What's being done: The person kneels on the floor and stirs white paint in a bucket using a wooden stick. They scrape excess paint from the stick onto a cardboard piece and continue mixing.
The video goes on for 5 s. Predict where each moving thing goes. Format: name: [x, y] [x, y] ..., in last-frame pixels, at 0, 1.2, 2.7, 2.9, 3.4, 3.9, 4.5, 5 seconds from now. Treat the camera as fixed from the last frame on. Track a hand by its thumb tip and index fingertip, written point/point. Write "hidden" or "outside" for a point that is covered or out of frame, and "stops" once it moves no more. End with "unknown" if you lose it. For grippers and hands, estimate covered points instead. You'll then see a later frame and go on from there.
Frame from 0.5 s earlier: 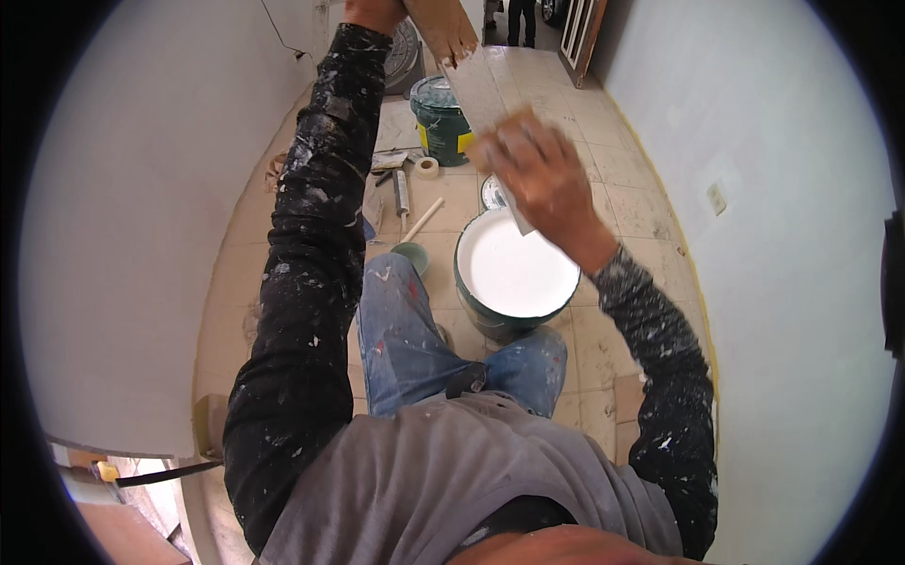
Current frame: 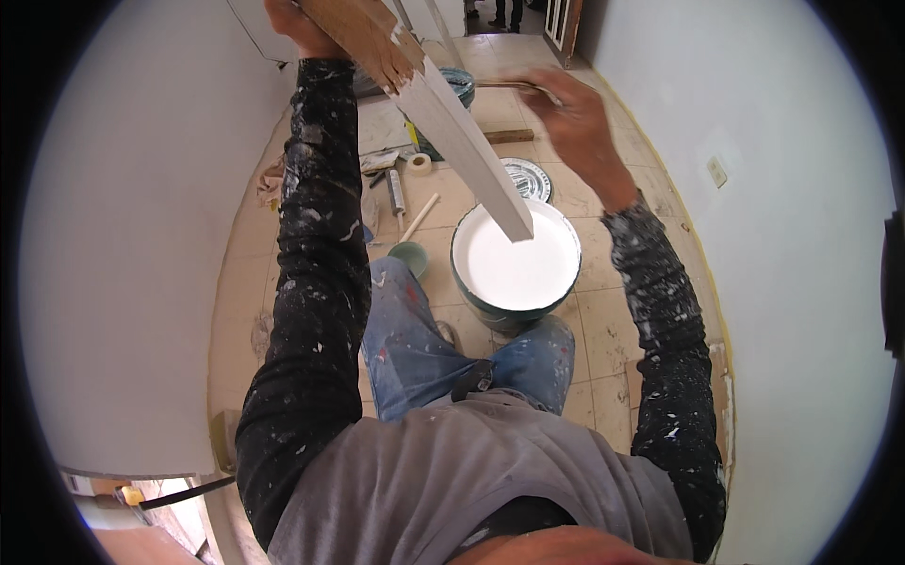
wooden stick with white painted end: [412, 81] [348, 87] [385, 108] [359, 130] [423, 169] [427, 200] stops
small cardboard piece: [503, 83] [559, 212] [561, 283] [571, 269] [623, 285] [595, 289] [573, 307] [594, 307]
left hand: outside [249, 40]/[272, 27] [294, 65]/[284, 89] [270, 117]/[279, 118] [380, 167]/[386, 178] [411, 222]/[394, 214] [371, 166]/[382, 168] [380, 168]/[389, 166]
right hand: [519, 102]/[510, 85] [567, 220]/[559, 204] [572, 283]/[561, 275] [583, 279]/[573, 268] [627, 298]/[625, 278] [610, 304]/[605, 285] [583, 318]/[571, 308] [602, 302]/[604, 297]

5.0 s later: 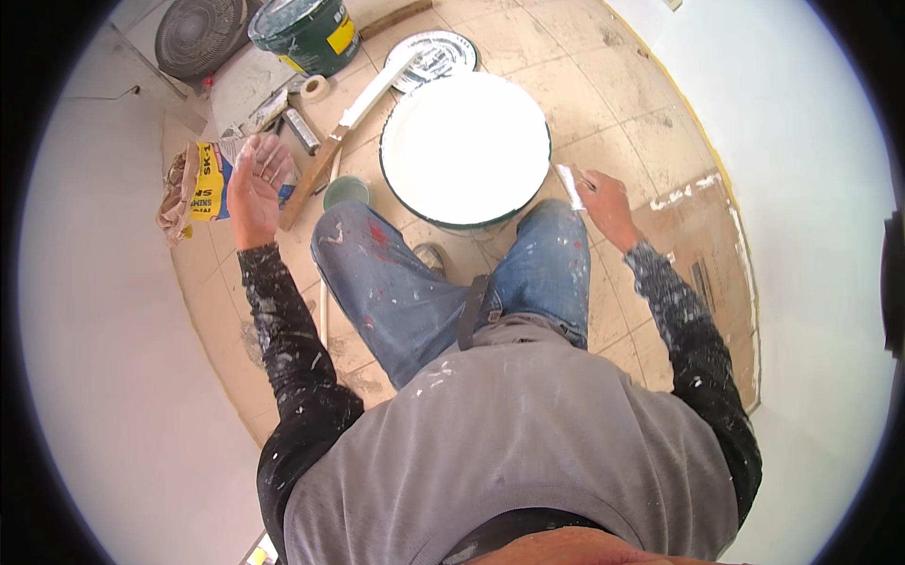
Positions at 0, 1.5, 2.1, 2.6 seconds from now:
small cardboard piece: [570, 185] hidden [446, 40] [474, 67]
left hand: [243, 153]/[256, 138] [352, 251]/[345, 232] [378, 253]/[380, 238] [392, 313]/[394, 304]
right hand: [579, 178]/[579, 170] [526, 89]/[533, 93] [462, 38]/[469, 37] [485, 65]/[488, 69]

